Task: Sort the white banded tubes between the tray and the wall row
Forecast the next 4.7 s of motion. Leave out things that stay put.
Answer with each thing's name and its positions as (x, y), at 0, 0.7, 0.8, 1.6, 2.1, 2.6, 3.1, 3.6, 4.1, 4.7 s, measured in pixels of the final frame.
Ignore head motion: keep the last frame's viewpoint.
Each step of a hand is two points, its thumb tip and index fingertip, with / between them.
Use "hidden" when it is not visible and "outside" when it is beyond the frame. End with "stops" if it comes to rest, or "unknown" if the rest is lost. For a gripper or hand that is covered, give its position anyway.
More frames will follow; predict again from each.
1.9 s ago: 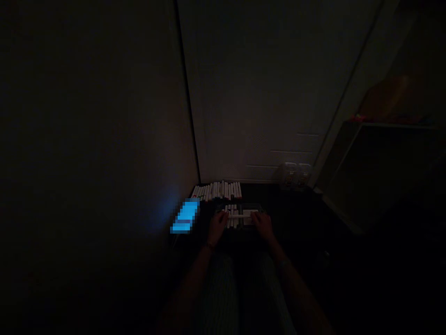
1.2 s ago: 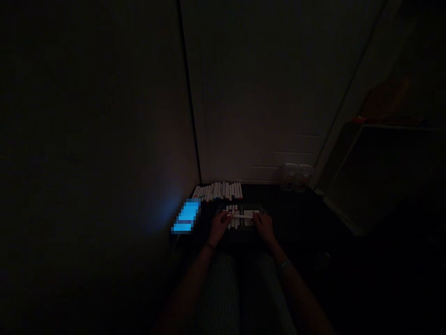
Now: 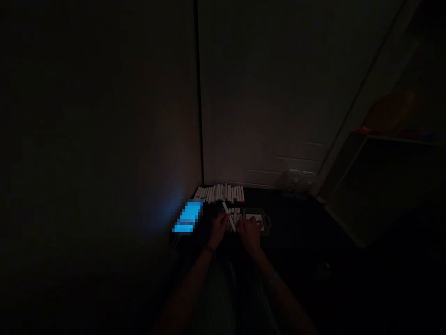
white banded tube: (229, 215) (241, 214) (243, 215) (243, 219) (240, 225) (241, 225) (241, 225) (241, 224) (241, 224) hidden
left hand: (228, 216)/(230, 215) (233, 220)/(235, 219) (237, 222)/(237, 220) (243, 236)/(240, 219) (240, 242)/(239, 225) (240, 242)/(241, 230) (240, 242)/(242, 231) (240, 242)/(243, 234) (240, 242)/(243, 234) (238, 240)/(241, 232)
right hand: (240, 220)/(238, 221) (244, 198)/(241, 196) (247, 197)/(244, 196) (244, 206)/(242, 204) (240, 210)/(238, 209) (241, 213)/(238, 211) (243, 212)/(240, 208) (242, 212)/(240, 208) (242, 214)/(240, 209) (237, 214)/(234, 210)

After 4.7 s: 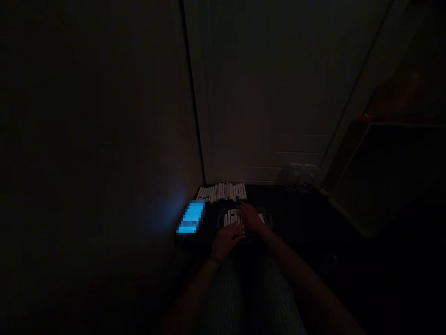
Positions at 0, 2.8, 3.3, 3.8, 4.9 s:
white banded tube: hidden hidden hidden (253, 220) (248, 211)
left hand: (244, 237)/(246, 229) (204, 194)/(200, 195) unknown
right hand: (241, 212)/(237, 207) (272, 216)/(270, 214) (275, 215)/(272, 212) (265, 219)/(262, 209) (256, 217)/(254, 213)

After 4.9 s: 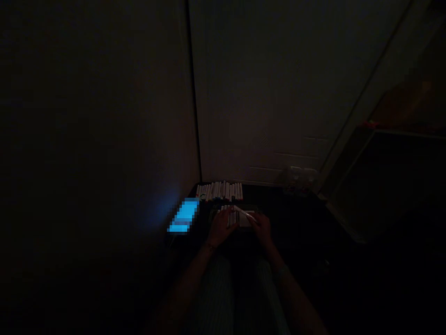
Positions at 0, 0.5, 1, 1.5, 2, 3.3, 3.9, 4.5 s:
left hand: (239, 224)/(235, 208) (230, 216)/(232, 213) (231, 216)/(233, 214) (232, 217)/(231, 219) (230, 216)/(231, 216) stops

